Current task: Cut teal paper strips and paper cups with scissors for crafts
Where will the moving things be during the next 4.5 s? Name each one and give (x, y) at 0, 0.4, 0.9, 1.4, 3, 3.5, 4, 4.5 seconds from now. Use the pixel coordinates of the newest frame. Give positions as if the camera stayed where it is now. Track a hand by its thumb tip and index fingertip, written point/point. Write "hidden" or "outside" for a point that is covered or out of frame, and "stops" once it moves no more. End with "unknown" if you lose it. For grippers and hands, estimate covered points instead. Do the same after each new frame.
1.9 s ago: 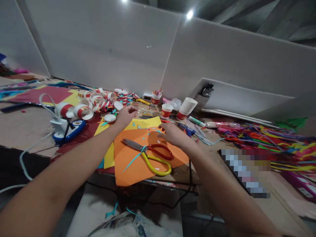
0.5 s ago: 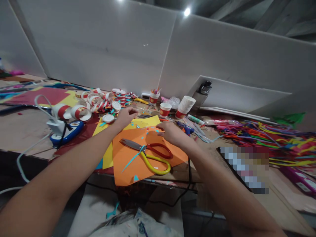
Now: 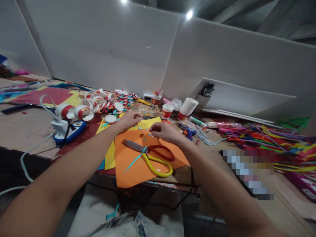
left hand: (142, 120)/(142, 120) (143, 120)/(143, 122) (128, 111)/(129, 108) (126, 116)/(131, 113) (125, 114)/(128, 111) (125, 109)/(128, 104) (129, 111)/(131, 107) (125, 107)/(127, 105)
right hand: (152, 133)/(149, 133) (146, 137)/(145, 133) (144, 141)/(143, 139) (144, 138)/(139, 135) (150, 137)/(147, 135) (150, 138)/(148, 139) (146, 126)/(145, 127) (141, 128)/(139, 127)

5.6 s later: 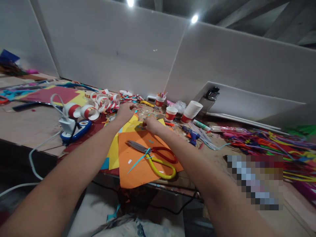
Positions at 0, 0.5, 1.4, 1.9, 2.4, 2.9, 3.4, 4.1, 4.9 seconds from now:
long teal paper strip: (139, 160) (139, 160) (139, 160) (132, 179) (118, 212) hidden hidden hidden hidden
left hand: (134, 108)/(138, 108) (135, 109)/(138, 108) (136, 110)/(139, 110) (136, 111)/(139, 110) (137, 110)/(139, 110) (140, 112)/(143, 113) (143, 115)/(147, 116) (144, 116)/(147, 117) (144, 117)/(148, 118)
right hand: (146, 128)/(143, 128) (143, 127)/(140, 125) (138, 139)/(134, 135) (136, 163)/(134, 161) (121, 227)/(115, 214) (162, 136)/(158, 136) (185, 105)/(181, 106) (179, 112)/(176, 108) (184, 106)/(181, 105)

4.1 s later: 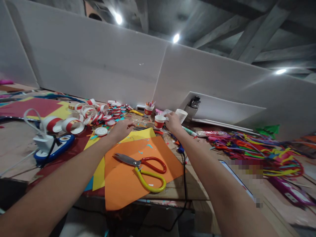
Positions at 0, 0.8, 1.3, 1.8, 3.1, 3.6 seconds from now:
left hand: (133, 126)/(136, 127) (133, 127)/(137, 128) (133, 127)/(137, 128) (133, 127)/(137, 128) (143, 141)/(146, 126) (142, 138)/(143, 123)
right hand: (166, 120)/(164, 117) (170, 114)/(168, 113) (177, 117)/(194, 110) (173, 121)/(187, 115) unknown

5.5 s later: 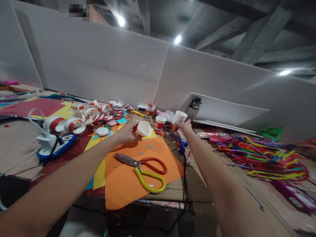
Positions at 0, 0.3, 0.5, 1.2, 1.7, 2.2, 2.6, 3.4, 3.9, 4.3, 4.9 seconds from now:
scissors with red and yellow handles: (143, 167) (143, 167) (143, 167) (143, 167) (143, 167) (142, 167) (142, 165) (153, 138) (153, 138) (152, 140) (151, 141)
red and white paper cup: (142, 130) (143, 125) (141, 125) (145, 126) (147, 126) (135, 115) (131, 113) (135, 112) (139, 114) stops
left hand: (142, 139)/(144, 126) (144, 135)/(143, 120) (145, 135)/(144, 120) (145, 127)/(145, 122) (142, 123)/(147, 124) (132, 118)/(130, 109) (126, 113)/(124, 111) (131, 116)/(127, 109) (136, 119)/(132, 111) stops
right hand: (174, 124)/(185, 117) (175, 115)/(174, 113) (148, 126)/(146, 126) (151, 133)/(149, 132) (155, 130)/(153, 130) (143, 177)/(143, 165) (146, 175)/(142, 165) (151, 145)/(148, 138) (151, 145)/(149, 141) (149, 147)/(148, 143) (148, 147)/(147, 144)

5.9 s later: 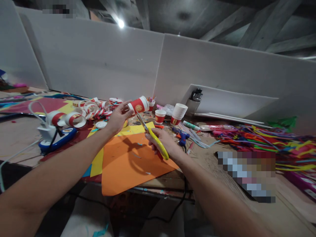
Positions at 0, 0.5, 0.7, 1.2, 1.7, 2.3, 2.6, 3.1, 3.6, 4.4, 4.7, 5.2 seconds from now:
left hand: (134, 110)/(132, 101) (135, 111)/(133, 101) (136, 112)/(133, 101) (136, 112)/(134, 101) (135, 109)/(133, 101) (133, 107)/(133, 106) (132, 106)/(133, 108) stops

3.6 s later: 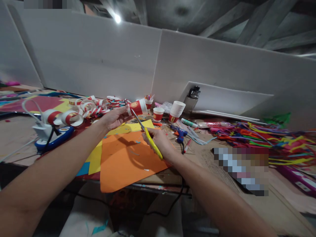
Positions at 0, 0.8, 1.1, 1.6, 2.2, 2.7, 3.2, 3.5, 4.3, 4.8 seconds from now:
red and white paper cup: (137, 107) (139, 107) (138, 107) (140, 107) (139, 107) (141, 108) (142, 110) stops
left hand: (129, 105)/(130, 107) (129, 105)/(132, 108) (130, 106)/(131, 108) (130, 106)/(132, 107) (133, 106)/(134, 105) (136, 108)/(137, 107) (137, 110)/(137, 107) (137, 110)/(137, 106) (139, 112)/(139, 107) (137, 108)/(140, 112)
right hand: (144, 135)/(140, 139) (139, 133)/(139, 133) (140, 131)/(139, 135) (140, 133)/(142, 138) (139, 134)/(140, 134) (139, 131)/(141, 134) stops

